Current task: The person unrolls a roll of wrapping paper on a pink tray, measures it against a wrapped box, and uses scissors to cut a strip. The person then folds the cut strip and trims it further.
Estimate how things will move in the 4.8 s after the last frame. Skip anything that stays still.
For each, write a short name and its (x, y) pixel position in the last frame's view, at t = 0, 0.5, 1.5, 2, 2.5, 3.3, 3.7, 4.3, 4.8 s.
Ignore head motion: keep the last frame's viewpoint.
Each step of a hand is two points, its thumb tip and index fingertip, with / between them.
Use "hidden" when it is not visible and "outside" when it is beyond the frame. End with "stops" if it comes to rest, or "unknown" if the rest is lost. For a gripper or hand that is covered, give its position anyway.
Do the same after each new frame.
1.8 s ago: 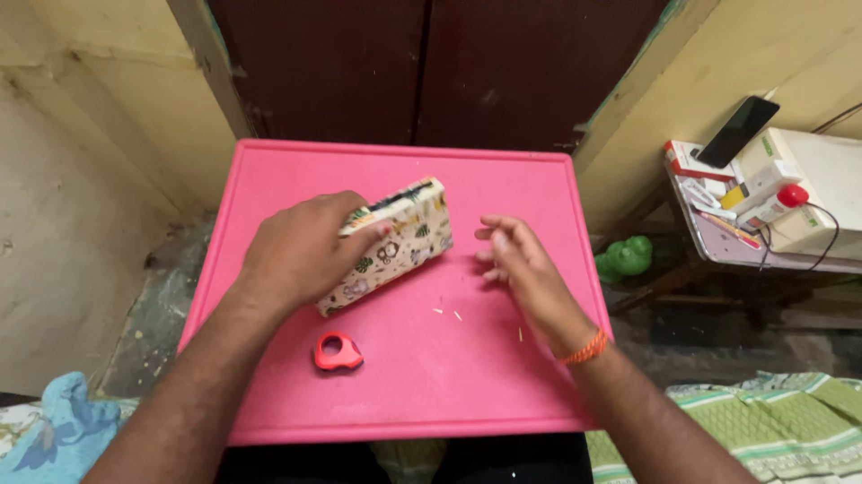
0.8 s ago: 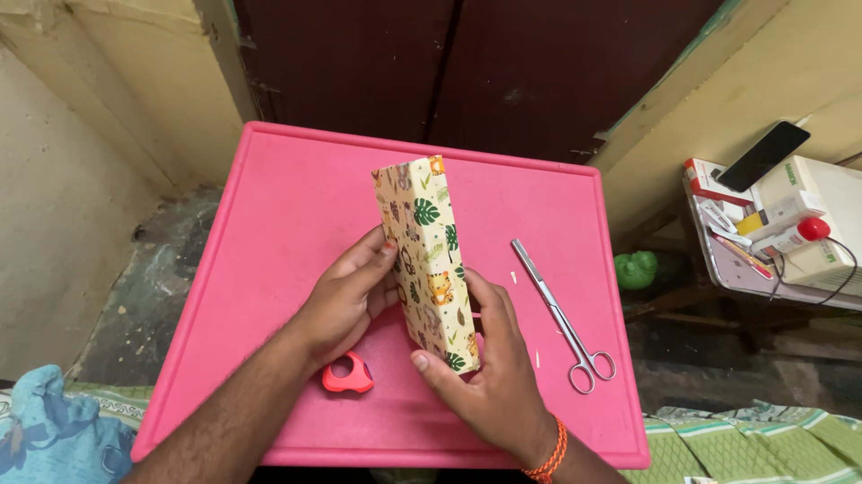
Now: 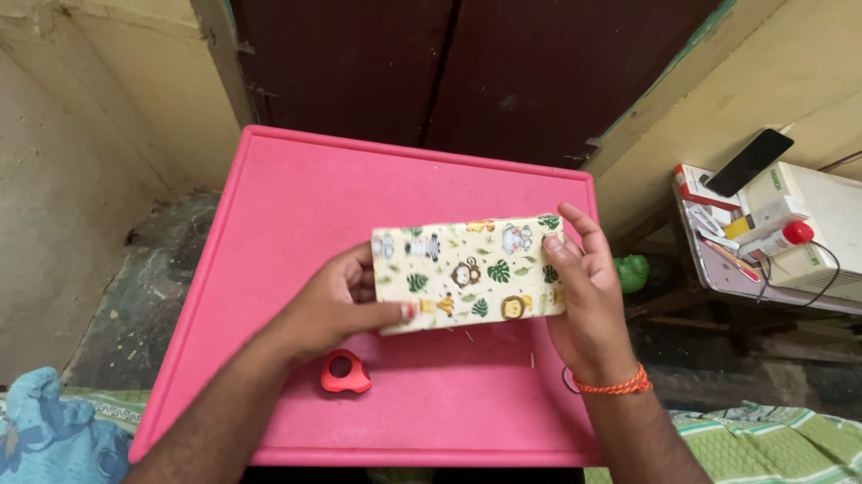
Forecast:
box wrapped in animal-print paper: (467, 273) (469, 236) (430, 324) (441, 315) (449, 297) (450, 333) (485, 324) (466, 339) (468, 337)
left hand: (409, 312)/(411, 255) (430, 315)/(415, 255) (409, 320)/(388, 278) (385, 333)/(401, 292) (409, 305)/(405, 257) (388, 374)/(398, 267) (408, 329)/(407, 295) (425, 400)/(435, 314) (456, 446)/(458, 368)
right hand: (555, 243)/(559, 207) (509, 268)/(507, 233) (459, 382)/(482, 293) (491, 349)/(498, 306) (501, 327)/(497, 275) (527, 359)/(522, 334) (549, 316)/(544, 294) (494, 337)/(505, 279) (494, 352)/(507, 299)

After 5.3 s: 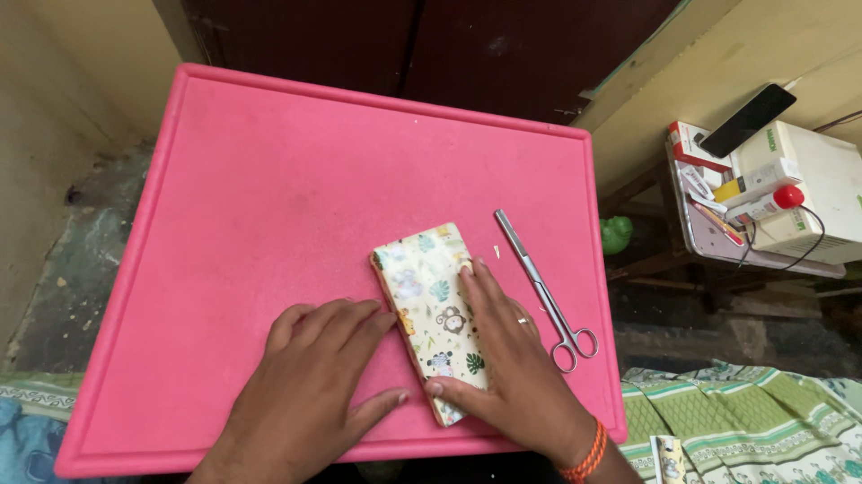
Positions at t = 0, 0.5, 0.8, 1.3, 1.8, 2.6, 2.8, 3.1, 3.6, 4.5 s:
box wrapped in animal-print paper: (439, 320) (413, 303) (410, 290) (408, 261) (408, 261) (408, 261) (408, 261) (443, 257) (441, 276) (343, 191)
left hand: (405, 390)/(389, 307) (396, 363)/(375, 251) (450, 421)/(439, 303) (452, 435)/(466, 397) (302, 466)/(322, 447) (429, 401)/(433, 368) (391, 328)/(400, 290) (394, 290)/(403, 276) (384, 300)/(416, 254) (380, 288)/(373, 185)
right hand: (430, 387)/(468, 269) (445, 316)/(465, 235) (470, 305)/(477, 239) (515, 365)/(512, 304) (410, 449)/(401, 388) (468, 448)/(461, 434) (489, 358)/(509, 310) (427, 320)/(452, 257) (430, 344)/(455, 255) (489, 398)/(521, 309)

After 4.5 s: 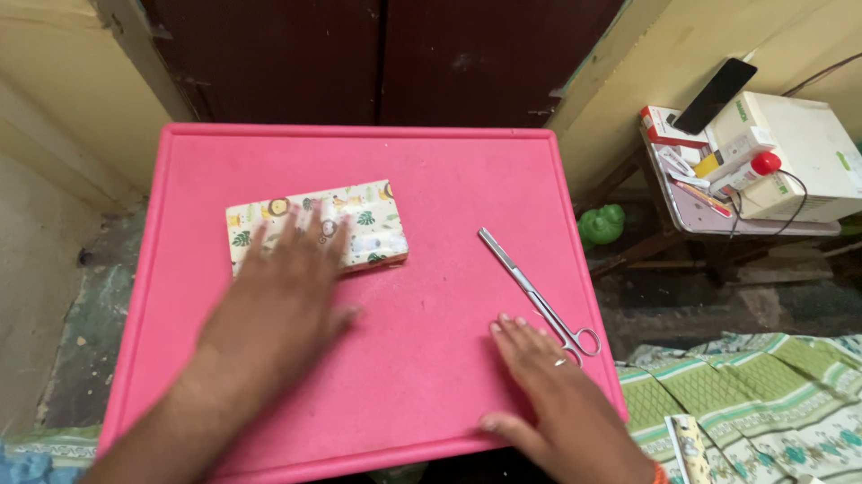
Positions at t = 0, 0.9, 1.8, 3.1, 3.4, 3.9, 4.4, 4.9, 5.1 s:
box wrapped in animal-print paper: (318, 231) (285, 250) stops
roll of animal-print wrapping paper: (690, 450) (690, 450) (690, 450) (563, 334) (613, 329) (421, 278) (425, 302) (405, 316) (407, 317)
left hand: (366, 316)/(347, 221) outside/(456, 401) (465, 362)/(421, 268) (323, 481)/(317, 464) outside (416, 384)/(411, 348) (395, 392)/(423, 356) (377, 379)/(409, 345) (375, 361)/(411, 349)
right hand: (486, 408)/(505, 317) (524, 377)/(518, 350) (522, 340)/(550, 283) (556, 343)/(570, 315) (598, 302)/(583, 297) (449, 259)/(421, 231) (428, 356)/(432, 312) (408, 359)/(414, 317) (409, 359)/(416, 329)

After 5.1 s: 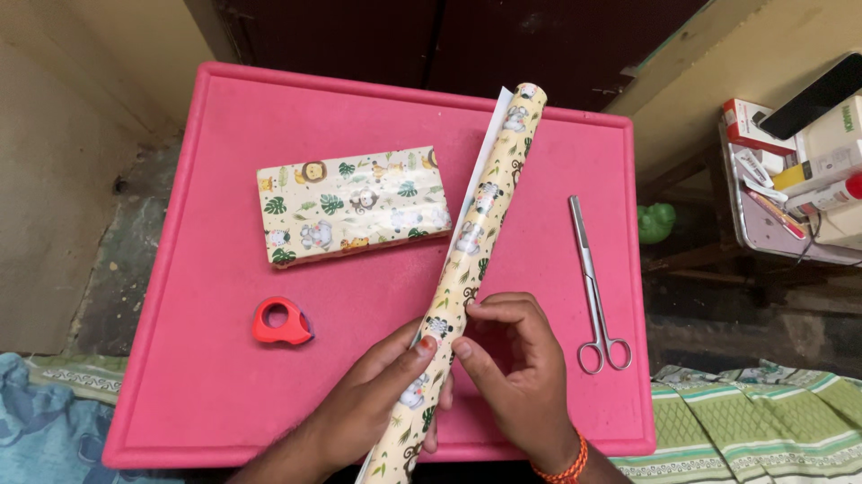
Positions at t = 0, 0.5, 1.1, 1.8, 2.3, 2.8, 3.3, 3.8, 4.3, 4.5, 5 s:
roll of animal-print wrapping paper: (454, 293) (328, 332) (259, 354) (199, 317) (140, 274) (93, 285) (82, 281) (82, 288) (106, 288) (128, 292) (209, 261)
left hand: (425, 340)/(460, 331) (282, 217)/(355, 175) (191, 208)/(278, 189) (175, 209)/(232, 205) (124, 192)/(164, 165) (71, 200)/(109, 169) (40, 184)/(81, 164) outside/(27, 165) (34, 194)/(63, 166) (127, 212)/(152, 178) (255, 220)/(262, 207)
right hand: (460, 343)/(472, 312) (547, 469)/(563, 468) outside (463, 471)/outside (477, 446)/(494, 432) (471, 407)/(474, 384) (492, 409)/(488, 407) (501, 397)/(496, 401) (561, 428)/(557, 352) (622, 480)/(579, 353) (416, 477)/(450, 382)

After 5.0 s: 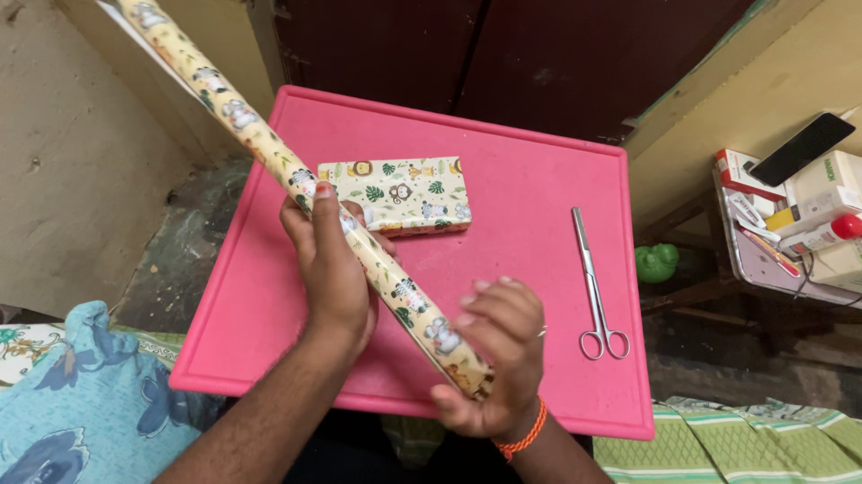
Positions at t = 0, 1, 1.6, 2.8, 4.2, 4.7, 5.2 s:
roll of animal-print wrapping paper: (307, 191) (340, 206) (418, 241) (475, 288) (450, 314) stops
left hand: (320, 193)/(321, 190) (317, 219)/(351, 205) (405, 305)/(420, 274) (433, 360)/(427, 305) (436, 359)/(427, 309) stops
right hand: (433, 394)/(464, 323) (410, 374)/(433, 339) (504, 388)/(501, 373) (465, 338)/(471, 312) (458, 327)/(460, 314) (457, 329)/(457, 315) (458, 327)/(463, 311)

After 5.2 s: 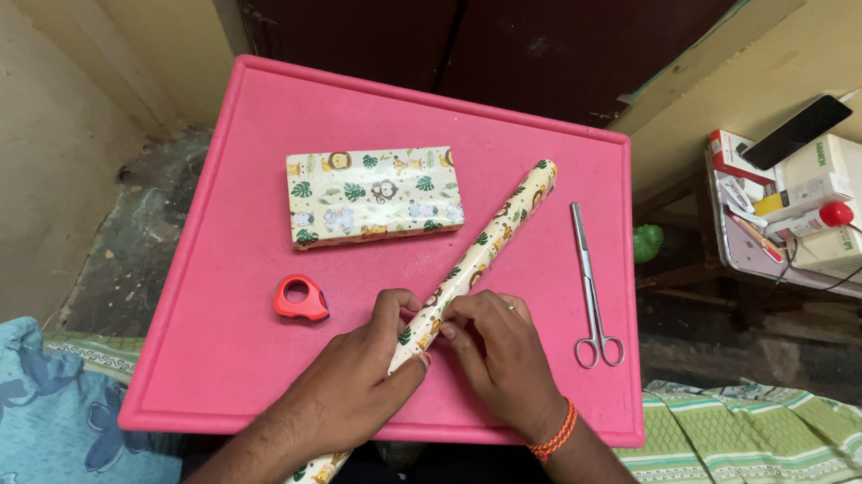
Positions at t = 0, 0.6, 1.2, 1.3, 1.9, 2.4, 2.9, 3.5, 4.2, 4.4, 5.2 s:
roll of animal-print wrapping paper: (432, 315) (436, 318) (421, 317) (423, 318) (423, 323) (415, 326) (419, 327) (407, 330) (404, 320) (404, 324) (403, 327)
left hand: (422, 360)/(410, 309) (425, 361)/(410, 311) (421, 349)/(411, 306) (419, 355)/(413, 312) (419, 355)/(408, 306) (411, 351)/(410, 311) (417, 361)/(412, 314) (410, 340)/(419, 316) (401, 334)/(413, 305) (410, 338)/(415, 305) (395, 333)/(417, 312)
right hand: (445, 329)/(452, 312) (457, 327)/(460, 310) (451, 325)/(449, 306) (458, 314)/(459, 306) (453, 323)/(451, 307) (448, 322)/(450, 306) (453, 327)/(461, 311) (437, 318)/(440, 296) (456, 318)/(466, 293) (446, 321)/(443, 286) (451, 317)/(447, 313)

